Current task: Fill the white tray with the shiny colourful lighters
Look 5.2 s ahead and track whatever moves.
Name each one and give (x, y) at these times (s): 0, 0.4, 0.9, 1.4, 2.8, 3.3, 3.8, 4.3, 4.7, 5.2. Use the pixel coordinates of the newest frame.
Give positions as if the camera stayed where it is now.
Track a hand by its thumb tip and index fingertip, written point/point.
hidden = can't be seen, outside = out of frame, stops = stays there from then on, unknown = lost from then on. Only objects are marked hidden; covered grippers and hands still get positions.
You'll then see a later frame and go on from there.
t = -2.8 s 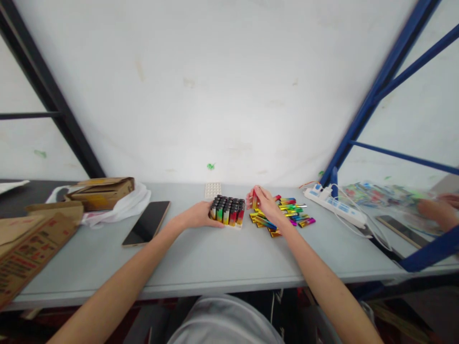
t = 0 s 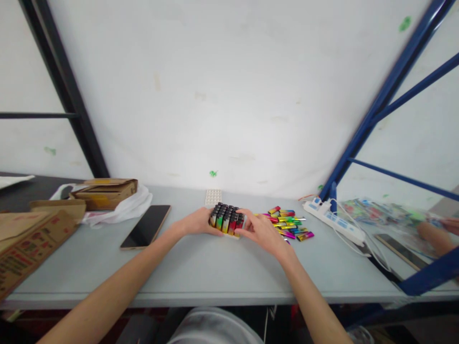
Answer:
white tray full of lighters: (226, 220) (238, 212) (246, 196) stops
white slotted tray: (213, 197) (213, 197) (213, 197) (215, 201) (248, 230) (247, 231) (248, 232) (248, 232) (247, 229) (249, 236)
red and gold lighter: hidden hidden hidden (269, 216) (270, 206) (263, 214) (266, 214) (265, 214) (247, 219) (243, 218)
left hand: (222, 236)/(224, 218) (235, 225)/(232, 216) (242, 209)/(236, 205) (213, 220)/(212, 211) (239, 241)/(237, 222) (239, 242)/(237, 223) (236, 243)/(235, 223) (235, 243)/(236, 224) (238, 241)/(238, 221) (238, 245)/(240, 225)
right hand: (239, 231)/(236, 215) (268, 213)/(267, 208) (266, 219)/(262, 217) (267, 218)/(269, 219) (267, 200)/(259, 205) (255, 206)/(259, 221) (257, 208)/(261, 222) (255, 208)/(258, 220) (244, 216)/(245, 223) (241, 219)/(243, 224)

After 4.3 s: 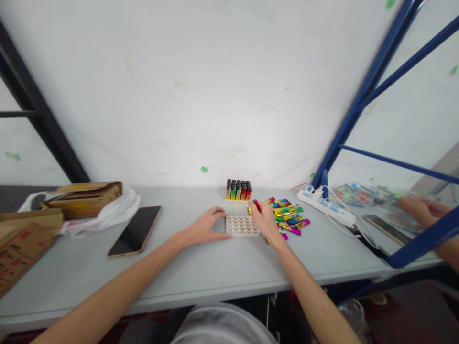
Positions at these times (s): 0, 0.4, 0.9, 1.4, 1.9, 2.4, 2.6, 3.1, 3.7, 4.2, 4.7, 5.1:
red and gold lighter: (257, 206) (238, 214) (234, 214) (227, 210) stops
blue and gold lighter: hidden hidden hidden hidden hidden (262, 209) (256, 208) (247, 212) (259, 205) (257, 207) (241, 211) (237, 214)
purple and gold lighter: hidden hidden hidden (276, 238) (277, 238) (273, 248) stops
right hand: (248, 201)/(252, 213) (237, 210)/(239, 217) (234, 213)/(237, 218) (258, 208)/(256, 206) (267, 223)/(266, 219) (260, 216)/(258, 214) (252, 213)/(250, 209) (245, 201)/(241, 211) (251, 200)/(256, 214) (248, 202)/(256, 214) (239, 207)/(239, 212) (235, 212)/(236, 217)

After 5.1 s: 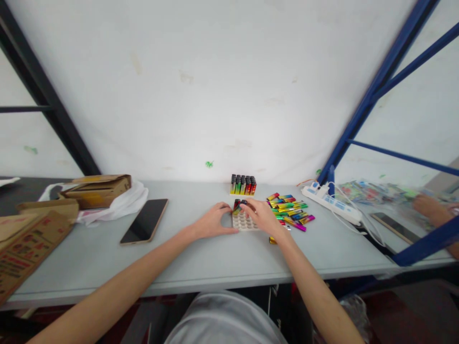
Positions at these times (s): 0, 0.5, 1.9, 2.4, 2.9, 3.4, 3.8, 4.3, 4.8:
green and gold lighter: hidden hidden (273, 201) (262, 197) (261, 201) (259, 202) (257, 205) (243, 211) (237, 214)
right hand: (240, 206)/(242, 211) (238, 210)/(241, 209) (271, 205)/(271, 209) (257, 192)/(263, 204) (258, 186)/(259, 206) (256, 193)/(260, 208) (254, 195)/(257, 210) (238, 206)/(241, 207) (237, 212)/(239, 216)

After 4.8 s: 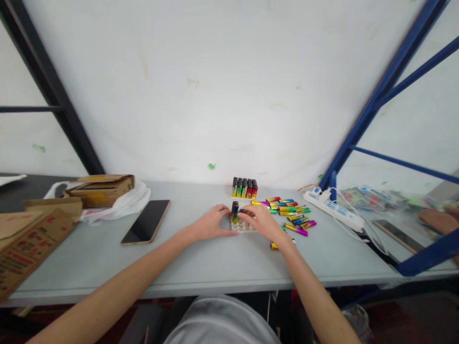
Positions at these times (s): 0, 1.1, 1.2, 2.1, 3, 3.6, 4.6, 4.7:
green and gold lighter: hidden (259, 207) (259, 208) hidden (259, 202) (259, 203) (246, 216) (242, 220)
right hand: (238, 215)/(239, 219) (263, 215)/(260, 207) (263, 215)/(262, 210) unknown

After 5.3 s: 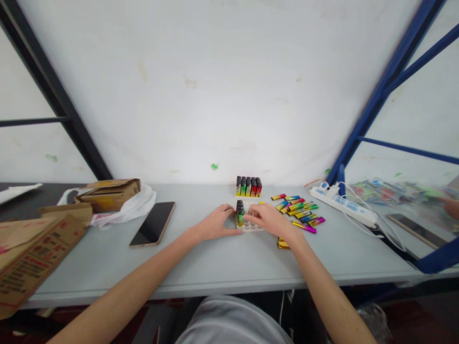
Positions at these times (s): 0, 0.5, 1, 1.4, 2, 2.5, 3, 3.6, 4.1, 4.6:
silver and gold lighter: hidden (264, 208) (261, 199) (259, 190) (262, 197) (265, 202) (264, 203) (250, 223) (241, 222) (239, 222)
right hand: (246, 214)/(251, 219) (266, 210)/(264, 206) unknown

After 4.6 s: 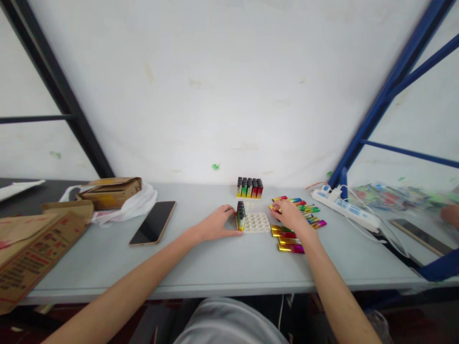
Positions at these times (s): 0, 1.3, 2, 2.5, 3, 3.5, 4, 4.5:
magenta and gold lighter: (275, 209) (264, 198) (267, 205) (266, 205) (255, 213) (247, 212) stops
blue and gold lighter: hidden hidden hidden hidden (285, 207) (285, 207) (281, 205) (267, 210)
right hand: (273, 211)/(272, 208) (260, 196)/(259, 205) (258, 201)/(264, 213) (258, 201)/(263, 212) (250, 207)/(256, 217) (249, 217)/(248, 217) (274, 206)/(272, 202) (266, 215)/(263, 211)

